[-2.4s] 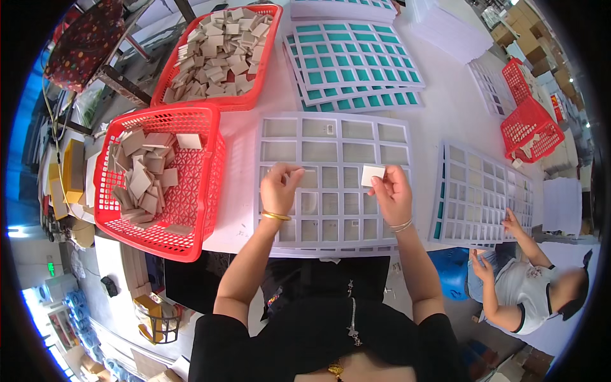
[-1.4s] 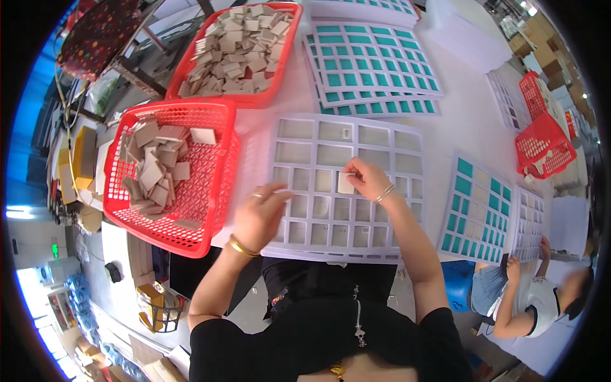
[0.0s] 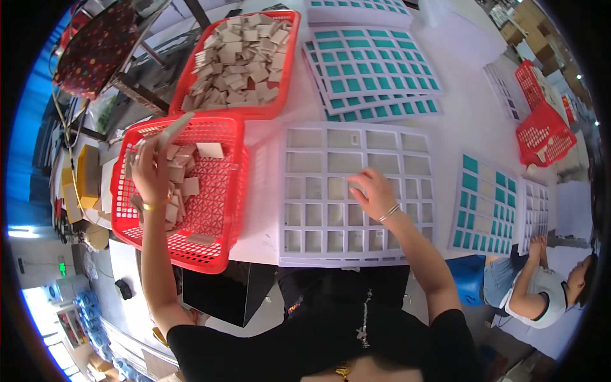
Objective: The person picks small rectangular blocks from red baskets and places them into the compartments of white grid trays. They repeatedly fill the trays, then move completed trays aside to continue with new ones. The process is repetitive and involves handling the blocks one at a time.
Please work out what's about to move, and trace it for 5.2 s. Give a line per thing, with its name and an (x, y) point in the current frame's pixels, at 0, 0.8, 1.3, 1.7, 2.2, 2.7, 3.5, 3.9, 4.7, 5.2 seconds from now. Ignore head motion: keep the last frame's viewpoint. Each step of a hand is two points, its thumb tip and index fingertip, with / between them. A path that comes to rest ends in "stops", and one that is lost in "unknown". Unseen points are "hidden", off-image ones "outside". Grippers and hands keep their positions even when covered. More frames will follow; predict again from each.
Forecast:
large beige block: (174, 130) (356, 195) (342, 135) stops
large beige block: hidden (378, 197) (399, 167) (383, 155) (345, 162) (340, 162) stops
left hand: (164, 150)/(162, 138) (352, 214)/(360, 181) (327, 142)/(335, 123) (328, 145)/(342, 130) (322, 139)/(339, 127) (260, 260)/(264, 253) (281, 243)/(274, 235) (279, 244)/(275, 232) (266, 243)/(264, 231) (268, 243)/(266, 231)
right hand: (353, 190)/(350, 183) (372, 207)/(379, 179) (399, 177)/(409, 161) (390, 165)/(396, 153) (355, 163)/(357, 152) (352, 161)/(348, 160) (360, 163)/(358, 162) (356, 161)/(356, 158) (344, 166)/(339, 161) (351, 166)/(345, 158)

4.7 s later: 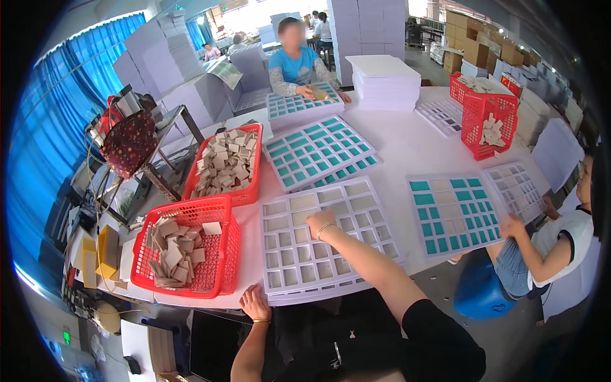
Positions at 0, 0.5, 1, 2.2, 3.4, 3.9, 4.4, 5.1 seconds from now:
small beige block: hidden hidden hidden hidden (325, 240) (308, 252) (303, 251) (303, 251)
small beige block: hidden hidden hidden hidden hidden hidden (303, 259) (323, 251)
small beige block: hidden hidden hidden hidden (277, 261) (273, 283) (300, 272) hidden
left hand: (262, 296)/(259, 286) (263, 296)/(261, 287) (257, 306)/(257, 296) (228, 197)/(223, 185) (277, 257)/(274, 250) (269, 279)/(267, 274) (301, 264)/(299, 261) (254, 278)/(252, 273)
right hand: (315, 226)/(311, 224) (319, 224)/(314, 220) (351, 222)/(343, 219) (402, 238)/(397, 235) (328, 235)/(327, 229) (312, 250)/(308, 243) (312, 265)/(309, 258) (331, 248)/(328, 244)

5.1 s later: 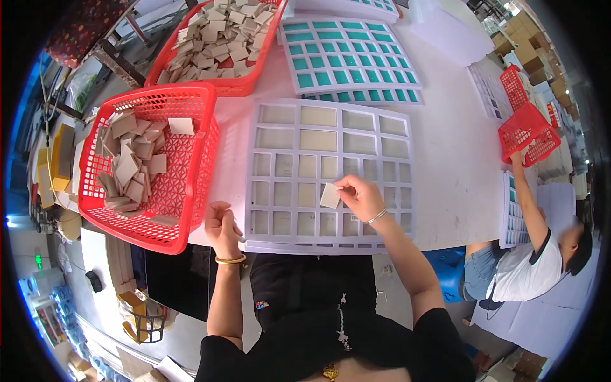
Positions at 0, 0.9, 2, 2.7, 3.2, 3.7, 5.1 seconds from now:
white grid tray: (330, 172) (330, 172) (419, 160) (471, 183) stops
small beige block: hidden hidden hidden (381, 199) (311, 168) (313, 177) (309, 172)
left hand: (230, 212)/(229, 207) (239, 203)/(237, 196) (348, 194)/(344, 180) (373, 168)/(372, 162) (138, 192)/(131, 185) (140, 161)/(120, 153) (327, 137)/(324, 100)
right hand: (339, 193)/(337, 187) (347, 198)/(341, 183) (476, 218)/(474, 212) (385, 210)/(387, 193) (319, 161)/(314, 154) (320, 179)/(315, 175) (359, 134)/(357, 121)

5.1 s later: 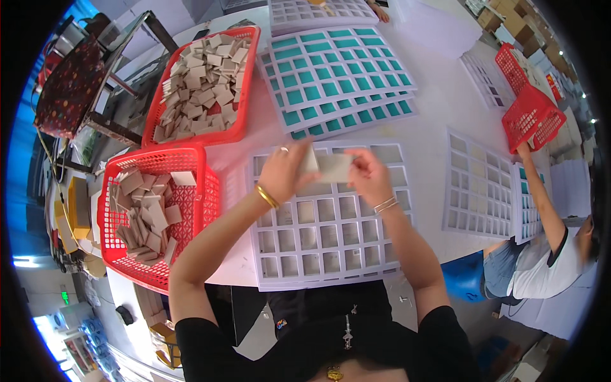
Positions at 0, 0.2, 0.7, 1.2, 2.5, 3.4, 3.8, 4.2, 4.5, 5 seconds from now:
large beige block: (334, 168) (371, 158) (357, 168) (328, 179) (310, 185) stops
handful of small beige blocks: hidden hidden hidden hidden hidden (287, 145) (311, 182) (297, 216) (283, 220) (281, 231)
small beige block: hidden hidden hidden hidden hidden hidden hidden (302, 191) (322, 190) (330, 208)
left hand: (318, 176)/(309, 140) (311, 165)/(305, 143) (304, 154)/(309, 140) (288, 167)/(307, 152) (180, 110)/(168, 74) (277, 145)/(286, 116) (303, 172)/(302, 157) (289, 195)/(295, 184) (271, 205)/(283, 198) (267, 217)/(277, 213)
right hand: (350, 167)/(346, 154) (390, 165)/(390, 151) (377, 173)/(376, 160) (345, 180)/(343, 167) (329, 207)/(319, 195) (318, 130)/(315, 127) (316, 164)/(319, 158) (313, 201)/(313, 194) (327, 204)/(329, 193) (332, 206)/(325, 196)

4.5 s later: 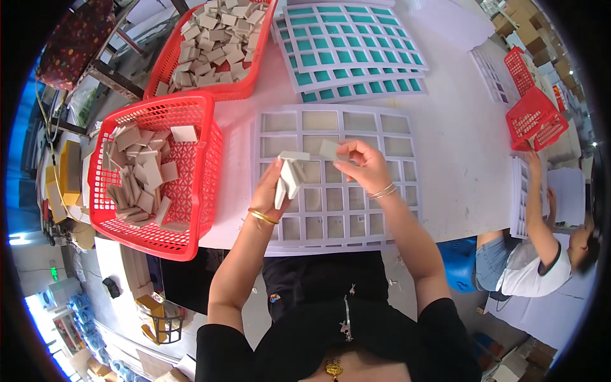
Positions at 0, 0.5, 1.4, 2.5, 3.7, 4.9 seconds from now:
white grid tray: (336, 175) (336, 175) (336, 175) (336, 175) (336, 175) (361, 166)
handful of small beige blocks: (288, 178) (284, 191) (270, 198) (247, 217) (248, 220) (258, 222)
small beige block: (331, 150) (338, 173) hidden (336, 171) stops
left hand: (278, 161)/(290, 156) (271, 175)/(281, 173) (255, 182)/(266, 178) (245, 196)/(245, 193) (254, 204)/(251, 190) (260, 202)/(254, 181)
right hand: (337, 164)/(339, 153) (338, 170)/(332, 158) (322, 194)/(321, 187) (342, 191)/(334, 185) (343, 219)/(339, 201) (452, 209)/(451, 201)

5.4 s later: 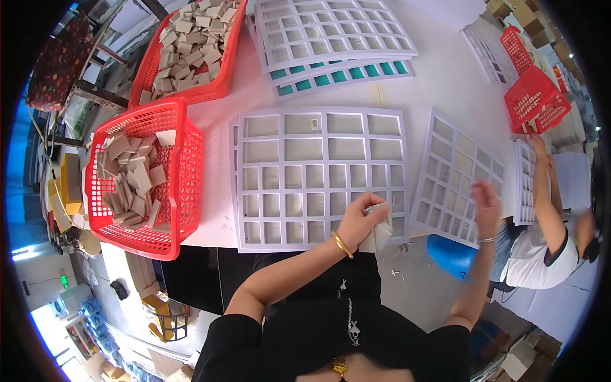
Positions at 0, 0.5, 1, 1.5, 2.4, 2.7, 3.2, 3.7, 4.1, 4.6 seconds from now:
handful of small beige blocks: (376, 229) (308, 232) (259, 225) (281, 222) (288, 221) (296, 218) hidden hidden hidden hidden
small beige block: hidden hidden hidden (275, 197) (304, 181) (313, 176) stops
small beige block: hidden hidden hidden hidden hidden hidden (288, 193) (298, 207) stops
small beige block: hidden hidden hidden hidden hidden (298, 210) (317, 192) (318, 204) (317, 205) hidden
left hand: (385, 208)/(385, 203) (300, 209)/(308, 208) (250, 206)/(256, 202) (280, 204)/(281, 195) (281, 200)/(280, 192) (284, 195)/(291, 194) (279, 200)/(279, 197) (288, 198)/(286, 198) (285, 195)/(281, 195) (282, 219)/(295, 206)
right hand: (476, 190)/(476, 181) (322, 232)/(310, 208) (304, 171)/(297, 173) (292, 201)/(289, 184) (297, 205)/(293, 188) (307, 216)/(304, 201) (323, 200)/(325, 188) (326, 201)/(322, 193) (322, 200)/(318, 193) (321, 216)/(316, 208)

